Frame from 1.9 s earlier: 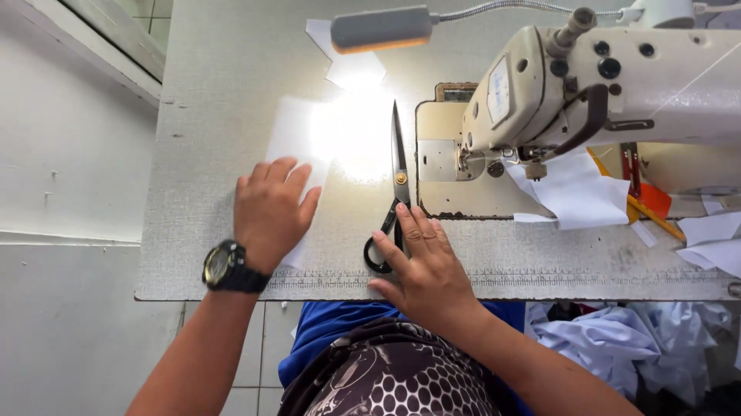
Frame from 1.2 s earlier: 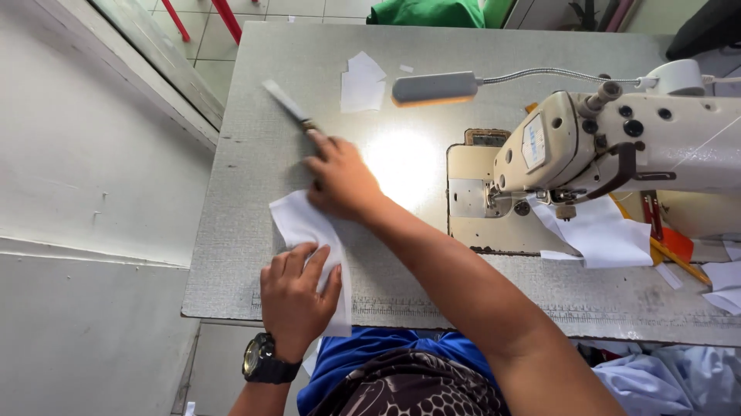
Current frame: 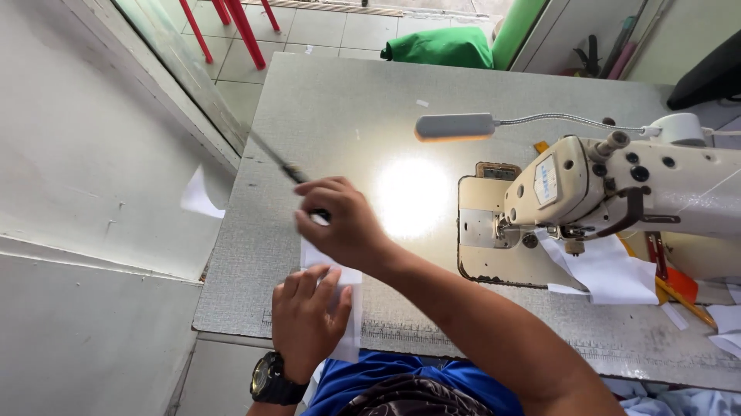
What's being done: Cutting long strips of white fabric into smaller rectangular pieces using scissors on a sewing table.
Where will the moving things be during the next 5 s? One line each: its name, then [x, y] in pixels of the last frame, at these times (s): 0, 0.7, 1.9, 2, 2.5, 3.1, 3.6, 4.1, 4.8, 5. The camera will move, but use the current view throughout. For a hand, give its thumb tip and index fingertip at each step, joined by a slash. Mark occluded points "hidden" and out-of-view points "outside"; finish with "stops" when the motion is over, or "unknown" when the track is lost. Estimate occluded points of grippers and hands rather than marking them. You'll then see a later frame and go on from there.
black-handled tailor scissors: [299, 180] [420, 165] stops
long white fabric panel: [333, 283] [342, 261] [479, 367] [496, 354] [488, 307] [471, 294] [484, 291] [493, 298] stops
long white fabric panel: [333, 283] [340, 261] [335, 248] stops
squarish white fabric scrap: [611, 272] [611, 272] [611, 272] [611, 272] [611, 272] [611, 272] [611, 272] [611, 272] [586, 281] [582, 280]
left hand: [347, 289]/[339, 272] [318, 209]/[308, 195] [457, 316]/[462, 268] [489, 329]/[489, 284] [483, 318]/[495, 286] [470, 283]/[482, 249] [495, 319]/[505, 272] [502, 323]/[507, 274] stops
right hand: [300, 215]/[304, 219] [380, 225]/[382, 224] [511, 364]/[512, 353] [515, 324]/[518, 316] [544, 297]/[544, 291] [518, 255]/[525, 238] [533, 252]/[539, 247] outside [610, 321]/[608, 306] [607, 320]/[611, 308]

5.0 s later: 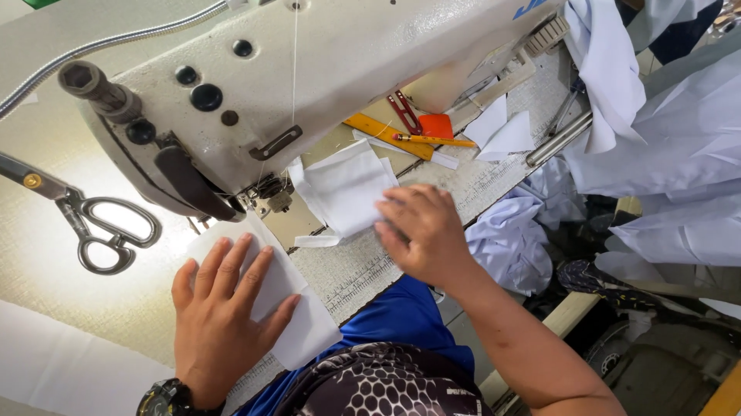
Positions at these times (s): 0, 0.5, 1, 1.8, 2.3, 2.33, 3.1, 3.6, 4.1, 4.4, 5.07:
squarish white fabric scrap: [350, 188] [354, 197] [354, 197] [354, 197] [348, 198] [356, 186] [384, 154] stops
narrow straight white strip: [384, 143] [408, 180] [404, 164] [406, 142] hidden hidden hidden [279, 258] [268, 265] [276, 264] [273, 261]
bent white fabric ribbon: [317, 240] [317, 240] [317, 240] [317, 240] [309, 244] [322, 235] [353, 199] stops
yellow pencil: [437, 140] [437, 140] [437, 140] [413, 138] [392, 187] stops
right hand: [384, 218]/[382, 203] [444, 204]/[451, 184] [421, 183]/[427, 164] [422, 156]/[432, 161] [343, 258]/[341, 250] [350, 243]/[346, 232] [400, 191]/[406, 197] [293, 275]/[303, 269] [289, 277]/[281, 254] [285, 270]/[273, 257] [284, 275]/[270, 254]

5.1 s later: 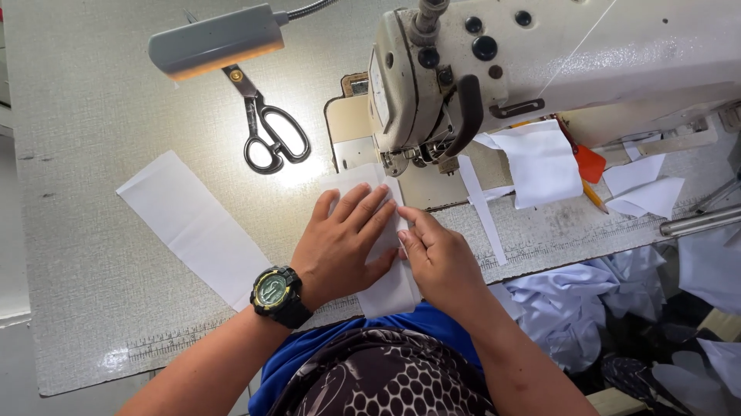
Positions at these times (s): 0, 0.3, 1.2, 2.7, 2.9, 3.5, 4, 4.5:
squarish white fabric scrap: [541, 163] [541, 163] [541, 163] [541, 163] [541, 163] [541, 152] [664, 174] [699, 156]
left hand: [394, 251]/[395, 204] [393, 253]/[393, 206] [401, 247]/[394, 194] [399, 238]/[392, 185] [398, 238]/[393, 184] [401, 262]/[401, 213] [405, 279]/[407, 226] [406, 281]/[406, 233]
right hand: [403, 234]/[394, 211] [402, 230]/[389, 211] [412, 146]/[418, 150] [418, 153]/[424, 158] [418, 154]/[422, 152] [517, 180]/[522, 160] [717, 186]/[717, 184] [523, 183]/[521, 163]

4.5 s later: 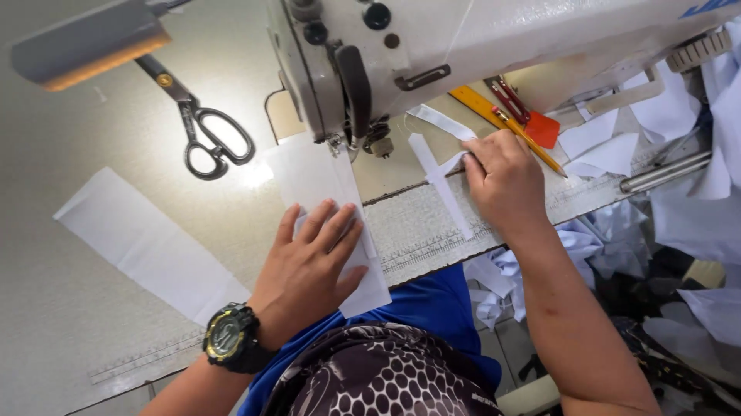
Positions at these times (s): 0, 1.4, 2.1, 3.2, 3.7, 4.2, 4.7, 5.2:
long white fabric panel: [330, 223] [323, 221] [321, 221] [320, 220] [308, 190] [309, 189] [306, 183] [296, 150]
narrow straight white strip: [358, 208] [350, 202] [351, 202] [344, 193] [335, 171] [337, 171] [335, 166] hidden
left hand: [365, 270]/[360, 221] [358, 277]/[353, 237] [357, 277]/[352, 241] [357, 268]/[353, 227] [349, 244]/[342, 195] [354, 254]/[347, 210] [350, 250]/[345, 206] [313, 168]/[317, 134]
right hand: [474, 156]/[469, 135] [444, 294]/[443, 287] [365, 292]/[366, 276] [359, 266]/[358, 248] [355, 235]/[352, 218] [365, 236]/[358, 219] [359, 228]/[353, 214] [348, 194]/[339, 178]

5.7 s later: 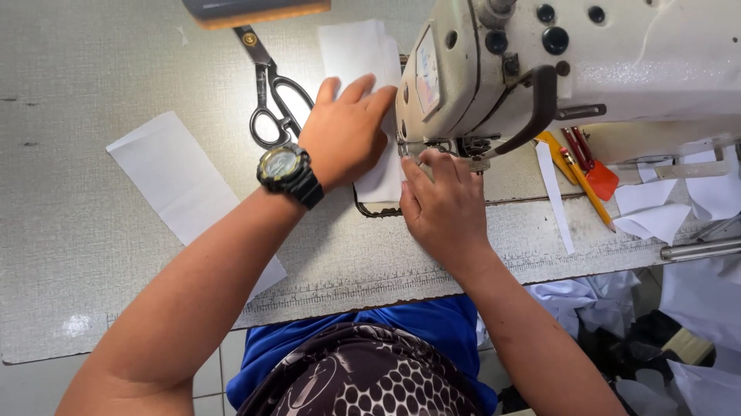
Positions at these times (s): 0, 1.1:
long white fabric panel: [365, 112] [355, 65]
left hand: [377, 124]/[393, 90] [383, 89]/[378, 56]

